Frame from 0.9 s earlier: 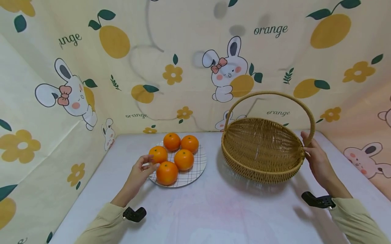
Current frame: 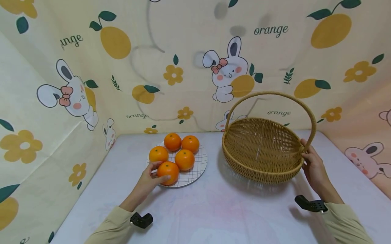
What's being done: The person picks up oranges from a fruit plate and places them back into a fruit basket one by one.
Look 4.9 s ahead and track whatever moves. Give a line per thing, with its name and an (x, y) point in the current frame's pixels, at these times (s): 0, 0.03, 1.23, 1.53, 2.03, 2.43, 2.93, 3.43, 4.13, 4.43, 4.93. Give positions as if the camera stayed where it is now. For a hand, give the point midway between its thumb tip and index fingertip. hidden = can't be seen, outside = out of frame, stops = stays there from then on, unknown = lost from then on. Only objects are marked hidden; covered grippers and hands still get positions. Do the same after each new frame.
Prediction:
orange: (168, 174) (168, 174) (181, 154) (187, 144) (205, 136) (222, 129) (240, 123) (252, 122) (262, 124) (264, 132) (267, 145)
left hand: (170, 169) (170, 169) (184, 149) (191, 139) (209, 131) (226, 124) (244, 118) (257, 117) (266, 121) (268, 129) (272, 142)

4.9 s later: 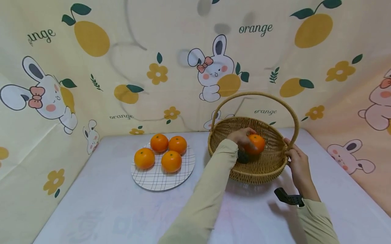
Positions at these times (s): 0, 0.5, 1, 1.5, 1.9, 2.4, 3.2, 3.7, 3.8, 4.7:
left hand: (259, 141) (258, 148) (257, 146) (258, 135) (258, 126) (239, 123) (182, 133) (174, 144) (174, 147) (175, 156)

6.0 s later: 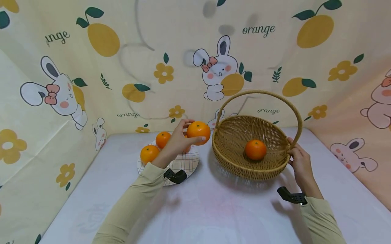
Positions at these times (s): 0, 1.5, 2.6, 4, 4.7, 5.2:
orange: (199, 133) (241, 123) (239, 137) (238, 143) (237, 148) (241, 158)
left hand: (203, 129) (246, 120) (244, 135) (241, 137) (242, 135) (243, 135)

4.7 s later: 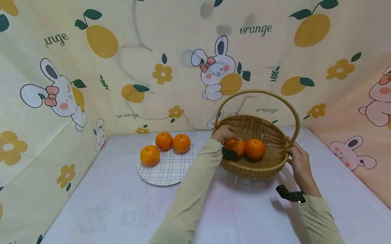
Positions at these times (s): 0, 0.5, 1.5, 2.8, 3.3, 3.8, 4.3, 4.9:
orange: (235, 147) (239, 157) stops
left hand: (241, 134) (242, 134) (248, 126) (170, 128) (148, 137) (146, 148) (152, 152) (151, 149)

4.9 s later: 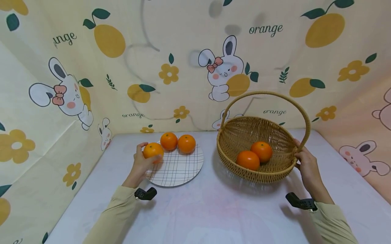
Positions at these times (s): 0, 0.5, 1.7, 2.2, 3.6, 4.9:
orange: (153, 153) (166, 142) (237, 126) (247, 122) (245, 139) (242, 144)
left hand: (156, 149) (170, 138) (242, 122) (252, 118) (249, 137) (247, 138)

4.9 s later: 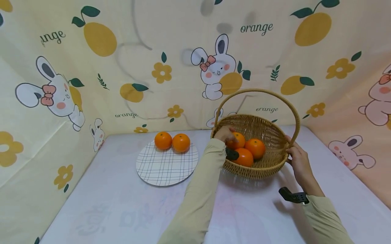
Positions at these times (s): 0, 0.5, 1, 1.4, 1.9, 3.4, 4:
left hand: (240, 136) (244, 128) (245, 122) (229, 118) (188, 112) (163, 136) (165, 136)

